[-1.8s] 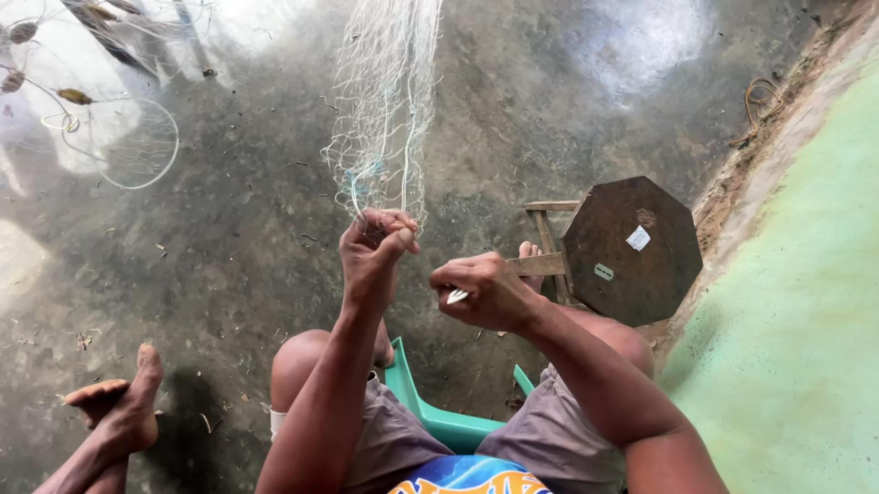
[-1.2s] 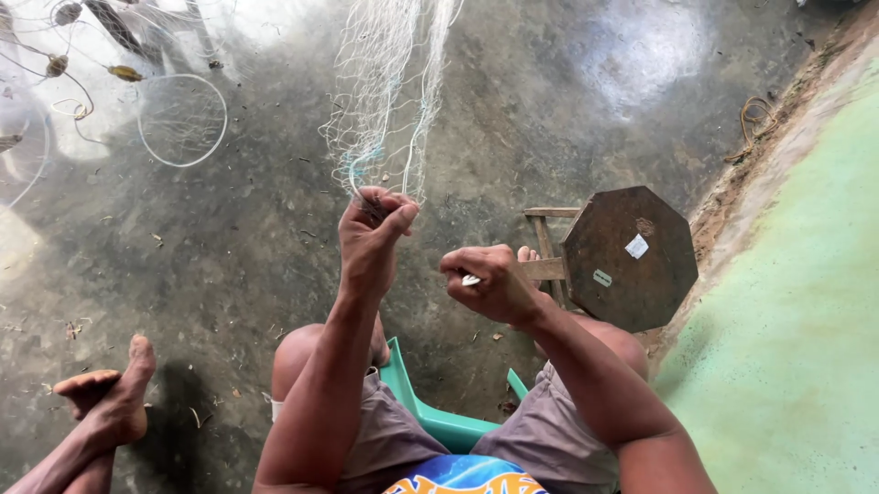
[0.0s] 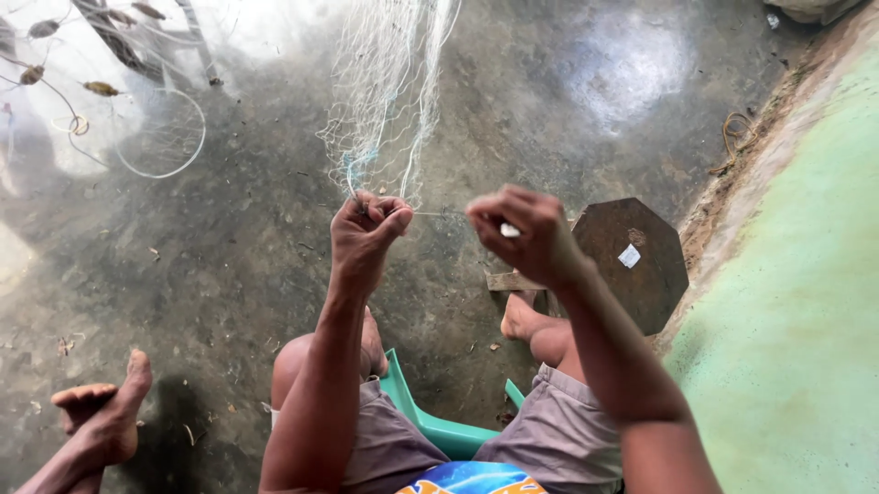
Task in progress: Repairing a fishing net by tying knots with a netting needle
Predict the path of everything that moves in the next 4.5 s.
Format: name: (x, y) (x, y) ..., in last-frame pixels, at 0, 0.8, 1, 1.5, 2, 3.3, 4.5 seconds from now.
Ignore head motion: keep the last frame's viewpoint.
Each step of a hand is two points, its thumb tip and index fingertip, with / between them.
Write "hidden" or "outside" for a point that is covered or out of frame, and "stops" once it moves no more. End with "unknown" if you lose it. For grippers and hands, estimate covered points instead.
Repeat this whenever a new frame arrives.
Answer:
white fishing net: (383, 103) (378, 98) (393, 100) (410, 103) (406, 98) (421, 110) (429, 110)
cream netting needle: (510, 231) (434, 195) (437, 221) (436, 206) (431, 203) (467, 215) (451, 200)
left hand: (412, 212)/(379, 218) (391, 209)/(364, 215) (404, 210)/(376, 212) (420, 207)/(392, 210) (426, 207)/(396, 209) (437, 206)/(409, 205) (449, 210)/(421, 212)
right hand: (474, 217)/(469, 216) (441, 212)/(422, 194) (441, 234)/(437, 223) (440, 215)/(444, 209) (437, 206)/(441, 207) (472, 216)/(466, 218) (443, 216)/(461, 175)

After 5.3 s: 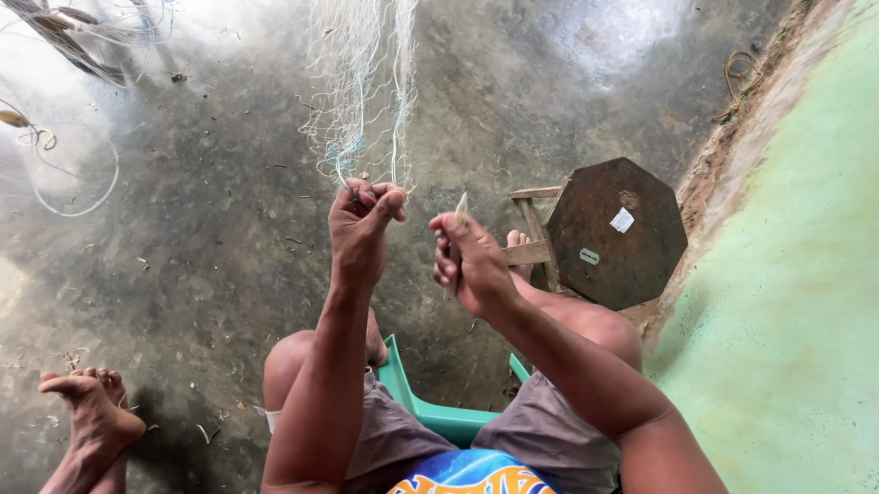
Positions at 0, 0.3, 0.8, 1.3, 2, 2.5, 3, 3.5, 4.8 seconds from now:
white fishing net: (361, 93) (358, 99) (365, 102) (353, 103) (353, 90) (346, 86) (345, 85) (369, 98) (371, 79)
cream netting needle: (457, 233) (436, 261) (410, 295) (403, 316) (516, 236) (500, 242) (467, 252) (435, 248) (435, 248)
razor blade: (589, 255) (589, 255) (589, 255) (589, 255) (589, 255) (589, 255) (589, 255) (589, 255) (563, 260)
left hand: (397, 191)/(369, 200) (390, 196)/(364, 204) (395, 199)/(366, 210) (393, 191)/(359, 201) (403, 211)/(368, 203) (398, 192)/(362, 197) (385, 190)/(351, 193) (390, 197)/(354, 198) (395, 182)/(358, 191)
right hand: (449, 216)/(436, 223) (418, 263)/(411, 258) (397, 299)/(389, 303) (404, 315)/(392, 316) (495, 257)/(476, 265) (480, 262)/(461, 268) (460, 216)/(442, 224) (480, 235)/(479, 227) (562, 257)/(563, 255)

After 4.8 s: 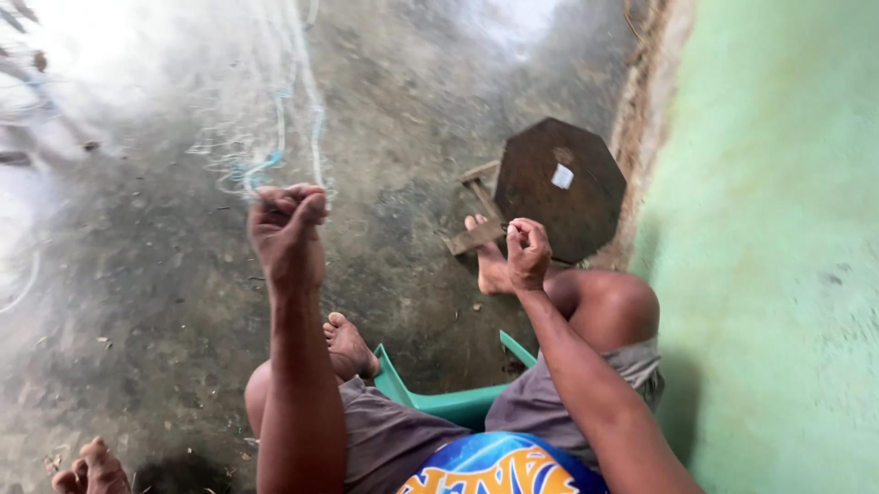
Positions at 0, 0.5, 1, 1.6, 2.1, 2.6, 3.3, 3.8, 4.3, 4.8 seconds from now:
white fishing net: (268, 99) (249, 74) (267, 90) (266, 103) (270, 108) (267, 114) (265, 119) (259, 121) stops
razor blade: (512, 228) (395, 179) (361, 182) (344, 186) (341, 180) stops
left hand: (322, 193)/(287, 210) (330, 194)/(299, 203) (348, 193)/(316, 200) (352, 191)/(321, 200) (356, 194)/(325, 202) (349, 196)/(319, 202) (347, 195)/(315, 206) (339, 195)/(310, 204) stops
right hand: (512, 225)/(512, 223) (404, 174)/(397, 165) (363, 190)/(366, 181) (353, 192)/(350, 181) (353, 180)/(352, 182) (347, 179)/(350, 189) (347, 182)/(352, 192) (341, 184)/(343, 196) (343, 185)/(341, 194) (349, 189)/(341, 177)

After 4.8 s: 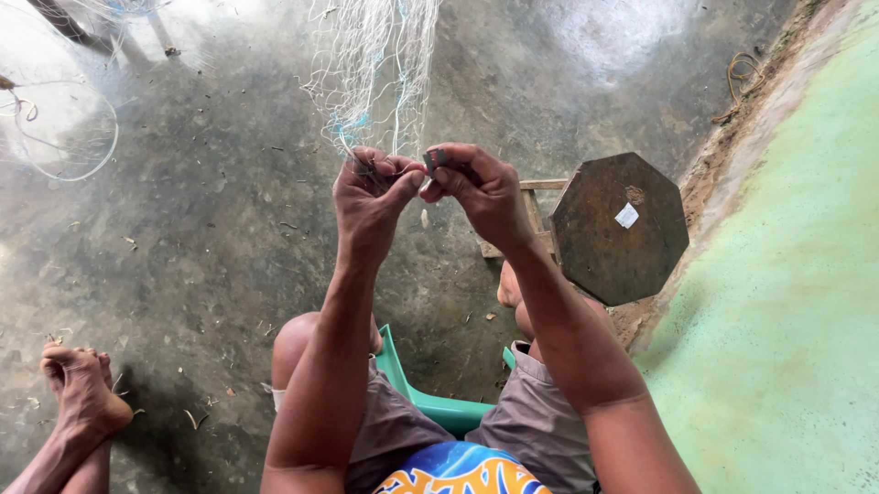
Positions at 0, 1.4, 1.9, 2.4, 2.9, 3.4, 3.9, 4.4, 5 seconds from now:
white fishing net: (369, 77) (373, 80) (373, 82) (374, 83) (372, 81) (364, 77) (374, 63) (374, 59) (380, 66)
razor blade: (429, 162) (430, 163) (429, 162) (428, 164) (429, 165) (531, 224) (591, 258) stops
left hand: (424, 170)/(391, 169) (427, 170)/(396, 170) (424, 172)/(393, 171) (425, 174)/(394, 172) (423, 176)/(392, 174) (401, 171)/(368, 172) (386, 167)/(358, 168) (384, 158)/(358, 159) (387, 180)/(363, 176)
right hand: (437, 171)/(432, 157) (433, 168)/(431, 165) (434, 165)/(431, 165) (435, 165)/(432, 167) (436, 166)/(430, 169) (547, 167)/(559, 146) (613, 240)/(628, 235) outside (424, 289)/(412, 273)

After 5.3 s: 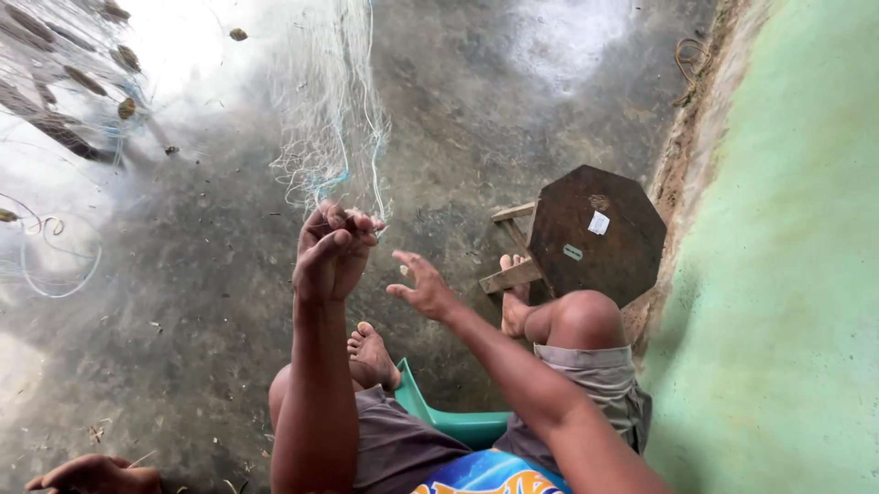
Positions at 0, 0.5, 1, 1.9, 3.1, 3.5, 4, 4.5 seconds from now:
white fishing net: (331, 110) (300, 109) (274, 107) (304, 141) (301, 143) (312, 138) (315, 137) (297, 140)
cream netting needle: (404, 270) (500, 199) (474, 208) (440, 222) (361, 256) (350, 251) (343, 244) (328, 245)
left hand: (349, 237)/(337, 226) (343, 232)/(339, 228) (297, 235)/(300, 229) (329, 248)/(327, 238) (325, 242)/(325, 238) (334, 239)/(335, 236) (340, 236)/(339, 232) (325, 233)/(324, 229)
right hand: (384, 290)/(393, 254) (500, 191)/(475, 172) (500, 217)/(457, 203) (460, 232)/(425, 219) (374, 268)/(378, 256) (367, 250)/(368, 250) (361, 245)/(367, 247) (343, 245)/(351, 245)

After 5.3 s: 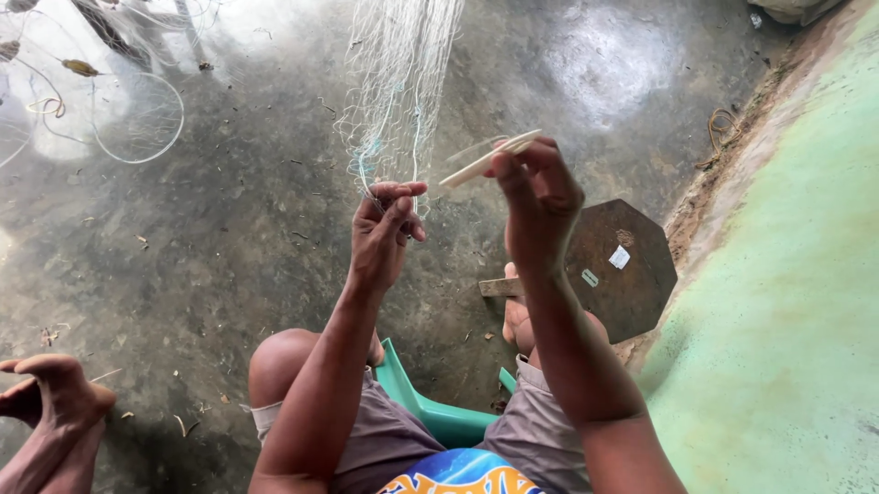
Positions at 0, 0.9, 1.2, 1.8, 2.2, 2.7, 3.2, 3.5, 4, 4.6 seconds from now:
white fishing net: (396, 93) (383, 103) (375, 105) (407, 33) (399, 70) (401, 99) (405, 98) (409, 99) (404, 95) (408, 91)
cream netting needle: (490, 159) (423, 99) (402, 89) (294, 85) (322, 170) (445, 179) (439, 182) (438, 191) (464, 252) (460, 202)
left hand: (406, 200)/(403, 193) (420, 201)/(404, 195) (420, 199)/(403, 195) (421, 207)/(402, 206) (415, 201)/(392, 215) (424, 197)/(406, 195) (426, 197)/(407, 196) (429, 197)/(409, 195) (427, 193)/(408, 192) (434, 196)/(416, 193)
right hand: (498, 156)/(501, 161) (418, 97)/(423, 89) (397, 87)/(400, 82) (308, 113)/(312, 102) (351, 174)/(338, 174) (460, 176)/(460, 173) (451, 181)/(457, 171) (446, 190)/(452, 181) (456, 266)/(444, 265) (462, 212)/(466, 188)

